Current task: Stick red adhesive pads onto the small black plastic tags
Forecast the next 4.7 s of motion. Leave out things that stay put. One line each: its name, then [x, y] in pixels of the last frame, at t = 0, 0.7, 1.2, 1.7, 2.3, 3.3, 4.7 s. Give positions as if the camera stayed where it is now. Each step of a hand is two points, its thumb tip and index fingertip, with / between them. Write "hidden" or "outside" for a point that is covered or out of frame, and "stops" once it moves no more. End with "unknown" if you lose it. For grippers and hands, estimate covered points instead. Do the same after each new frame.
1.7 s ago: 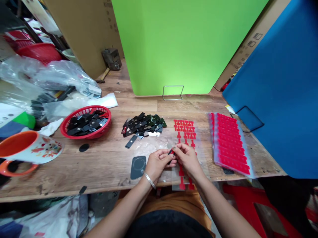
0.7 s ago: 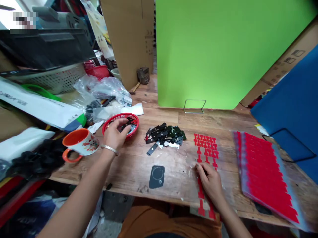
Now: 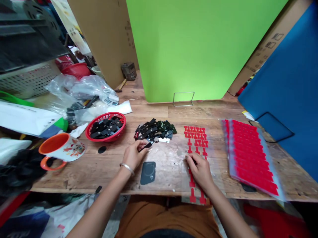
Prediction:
small black plastic tag: [146, 146] [176, 169] [174, 173] [174, 155] [198, 133] [188, 153] [183, 160]
red adhesive pad: hidden hidden hidden hidden hidden [198, 155] [186, 161]
left hand: [149, 149]/[147, 146] [171, 173]/[172, 163] [174, 174]/[173, 169] [179, 158]/[177, 153] [198, 134]/[194, 135] [189, 159]/[187, 154] [188, 167]/[187, 159]
right hand: [189, 157]/[186, 161] [178, 170]/[179, 174] [184, 165]/[182, 168] [203, 141]/[200, 140] [203, 140]/[200, 139] [198, 157]/[202, 157] [188, 162]/[189, 160]

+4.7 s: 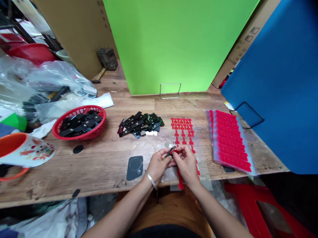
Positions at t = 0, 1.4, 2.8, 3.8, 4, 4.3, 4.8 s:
small black plastic tag: hidden hidden hidden hidden hidden [119, 132] [143, 141]
left hand: [175, 158]/[174, 150] [175, 154]/[174, 152] [175, 155]/[174, 154] [124, 129]/[122, 124] [123, 130]/[122, 126] [123, 134]/[122, 132] [148, 146]/[145, 143]
right hand: [175, 153]/[177, 151] [179, 150]/[178, 150] [178, 147]/[177, 156] [176, 149]/[174, 156] [177, 148]/[174, 156] [177, 148]/[175, 157] [171, 155]/[170, 157]

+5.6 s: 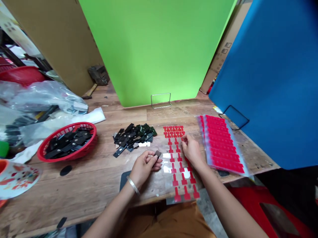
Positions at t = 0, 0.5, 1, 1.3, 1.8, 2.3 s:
small black plastic tag: [157, 155] [169, 144] [175, 137] stops
left hand: [160, 157]/[157, 157] [172, 143]/[171, 140] [179, 137]/[177, 136] stops
right hand: [183, 143]/[181, 140] [187, 140]/[185, 139] stops

